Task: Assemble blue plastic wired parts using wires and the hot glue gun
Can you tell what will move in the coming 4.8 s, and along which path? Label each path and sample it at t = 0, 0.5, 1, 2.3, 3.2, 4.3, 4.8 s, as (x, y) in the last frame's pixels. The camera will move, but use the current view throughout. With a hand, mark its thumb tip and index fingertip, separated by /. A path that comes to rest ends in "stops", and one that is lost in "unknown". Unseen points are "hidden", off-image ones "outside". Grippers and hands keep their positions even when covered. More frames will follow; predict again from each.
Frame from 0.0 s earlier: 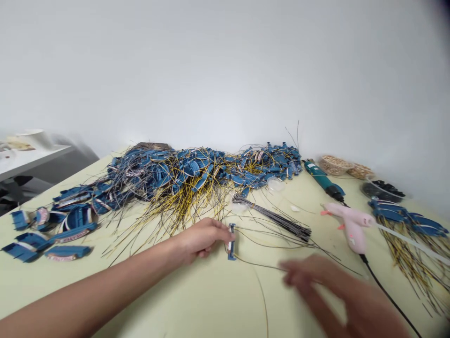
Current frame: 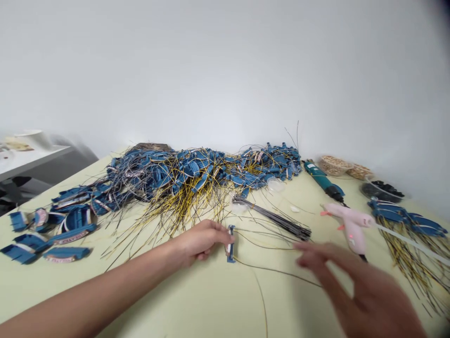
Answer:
blue plastic part with wires: (231, 243) (236, 265) (234, 254) (232, 239) (233, 242) (232, 246) (233, 248)
single thin gray wire: hidden hidden hidden (278, 246) (246, 257) (248, 263) (245, 262)
left hand: (239, 241)/(232, 245) (242, 265)/(239, 261) (241, 255)/(238, 253) (231, 241)/(227, 239) (232, 243)/(225, 243) (230, 240)/(235, 244) (230, 241)/(236, 244)

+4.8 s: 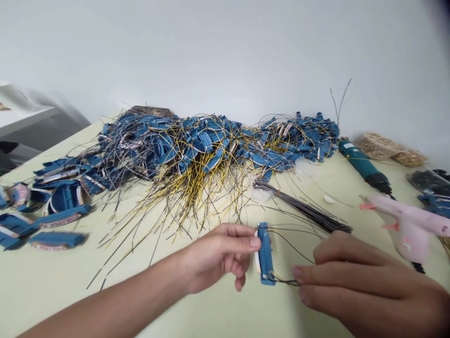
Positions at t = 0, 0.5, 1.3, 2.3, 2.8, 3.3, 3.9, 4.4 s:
single thin gray wire: (290, 282) (283, 281) (275, 282) (274, 276) (308, 263) (308, 247) (307, 240) (309, 238)
left hand: (262, 245)/(267, 246) (264, 248)/(269, 246) (264, 251)/(264, 251) (264, 250)/(257, 244) (271, 260)/(264, 248) (274, 265)/(263, 246) (274, 266)/(260, 243) (274, 268)/(261, 242)
right hand: (321, 291)/(300, 301) (316, 288)/(295, 300) (299, 297)/(277, 280) (292, 272)/(283, 284) unknown

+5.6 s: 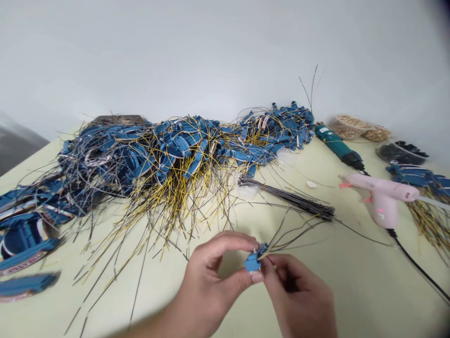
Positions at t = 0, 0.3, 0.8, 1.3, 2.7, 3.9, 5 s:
blue plastic part with wires: (256, 258) (253, 256) (254, 259) (253, 250) (255, 250) (254, 246) (255, 254)
single thin gray wire: (299, 236) (300, 237) (301, 236) (325, 257) (320, 238) (316, 244) (328, 262)
left hand: (262, 278)/(259, 253) (261, 274)/(255, 249) (264, 275)/(256, 251) (262, 268)/(252, 248) (262, 269)/(254, 249) (250, 257)/(240, 246) (255, 289)/(271, 263)
right hand: (263, 260)/(263, 273) (269, 267)/(269, 273) (283, 251)/(280, 254) (282, 262)/(286, 260) (284, 257)/(281, 260) (277, 259)/(277, 266) unknown

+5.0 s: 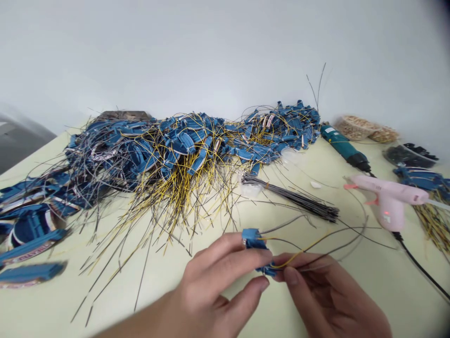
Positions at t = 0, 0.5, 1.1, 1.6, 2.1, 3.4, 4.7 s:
blue plastic part with wires: (259, 251) (257, 252) (259, 244) (255, 240) (254, 237) (256, 241) (246, 240)
single thin gray wire: (334, 260) (341, 283) (337, 267) (306, 251) (303, 237) (304, 241) (306, 250)
left hand: (257, 285)/(276, 260) (256, 280)/(272, 258) (247, 274)/(277, 248) (245, 265)/(240, 255) (247, 257)/(243, 249) (248, 265)/(244, 259) (256, 263)/(239, 218)

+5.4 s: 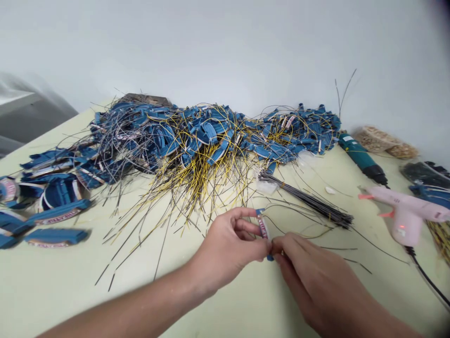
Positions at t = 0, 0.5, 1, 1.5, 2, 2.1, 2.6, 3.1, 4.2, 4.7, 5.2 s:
blue plastic part with wires: (264, 233) (264, 235) (265, 236) (261, 233) (261, 234) (261, 235) (261, 235) (261, 236) (274, 241) (275, 256) (276, 269)
single thin gray wire: (330, 250) (325, 254) (324, 254) hidden hidden hidden hidden hidden (310, 233) (313, 231) (319, 230)
left hand: (273, 251)/(260, 218) (279, 257)/(264, 221) (279, 257)/(256, 210) (271, 246)/(254, 209) (275, 252)/(254, 213) (277, 253)/(255, 213) (278, 255)/(253, 209) (280, 256)/(257, 213) (272, 264)/(271, 208) (271, 265)/(281, 218) (270, 267)/(291, 235)
right hand: (284, 254)/(275, 265) (287, 260)/(277, 266) (282, 261)/(279, 271) (276, 251)/(277, 265) (280, 256)/(275, 267) (280, 257)/(276, 268) (282, 257)/(281, 273) (282, 258)/(276, 270) (284, 261)/(277, 281) (278, 260)/(273, 276) (278, 261)/(286, 283)

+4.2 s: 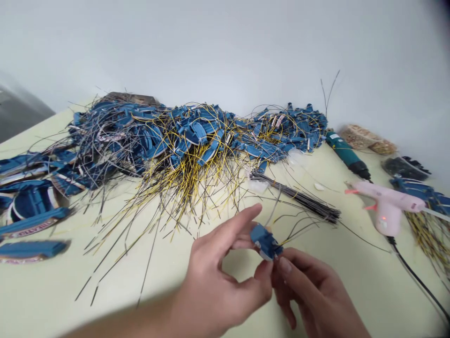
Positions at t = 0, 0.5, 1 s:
blue plastic part with wires: (265, 242) (266, 257) (266, 271)
left hand: (263, 266)/(260, 210) (262, 267)/(269, 219) (261, 270)/(279, 236)

